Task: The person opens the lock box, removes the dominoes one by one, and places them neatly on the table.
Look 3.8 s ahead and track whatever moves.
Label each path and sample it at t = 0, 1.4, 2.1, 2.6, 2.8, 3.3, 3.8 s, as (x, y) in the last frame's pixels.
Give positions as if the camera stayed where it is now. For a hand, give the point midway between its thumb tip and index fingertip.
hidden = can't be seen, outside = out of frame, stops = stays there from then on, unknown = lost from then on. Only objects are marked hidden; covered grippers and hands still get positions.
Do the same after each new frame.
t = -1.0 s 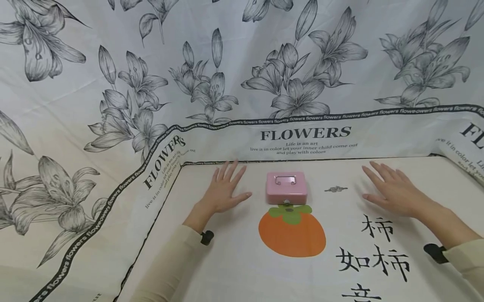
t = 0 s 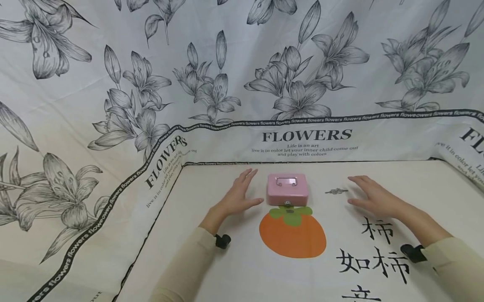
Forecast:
left hand: (268, 184) (281, 187) stops
right hand: (353, 189) (341, 190) (340, 191) (340, 194) (341, 191) (342, 190) (339, 198)

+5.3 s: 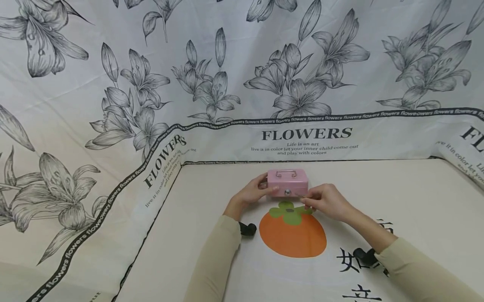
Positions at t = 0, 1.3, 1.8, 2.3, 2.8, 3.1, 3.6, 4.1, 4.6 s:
small silver keys on a ring: (302, 199) (290, 199) stops
right hand: (310, 204) (298, 203) (294, 200) stops

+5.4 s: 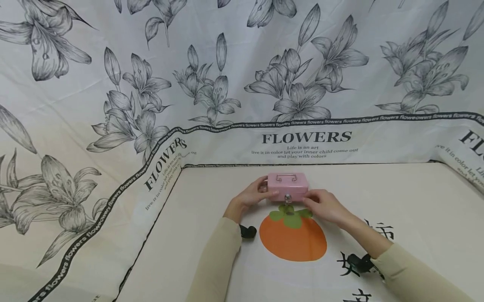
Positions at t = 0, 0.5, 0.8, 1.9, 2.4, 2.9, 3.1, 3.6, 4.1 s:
right hand: (307, 200) (313, 193) (311, 187) (306, 188) stops

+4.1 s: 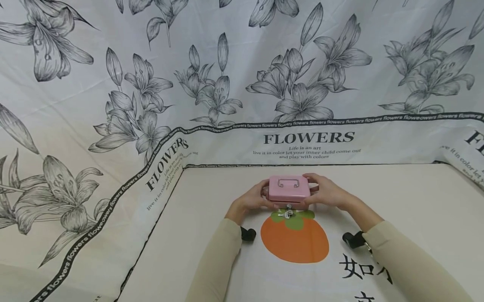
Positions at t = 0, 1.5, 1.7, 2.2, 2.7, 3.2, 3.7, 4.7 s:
right hand: (307, 188) (308, 181) (308, 181) (308, 180) (309, 177) (309, 176) (308, 173) (310, 168)

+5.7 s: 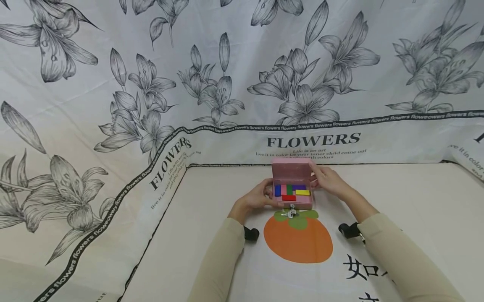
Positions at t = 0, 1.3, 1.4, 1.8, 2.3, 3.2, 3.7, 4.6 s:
right hand: (314, 168) (312, 184) (310, 186) (304, 190) (298, 194) (285, 194) stops

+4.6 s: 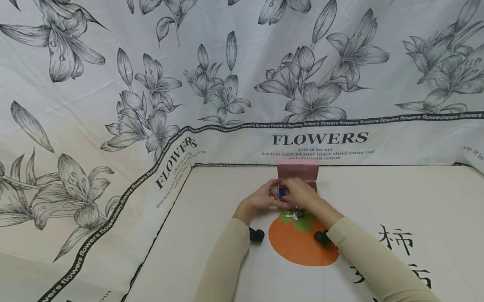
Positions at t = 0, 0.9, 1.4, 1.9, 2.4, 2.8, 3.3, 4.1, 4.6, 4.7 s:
blue domino: (282, 192) (282, 192) (283, 193) (283, 193) (287, 191) (290, 190) (296, 190) (306, 189) (310, 189) (312, 189)
right hand: (289, 194) (290, 196) (289, 197) (289, 196) (291, 194) (294, 191) (299, 191) (310, 191) (316, 191) (316, 190)

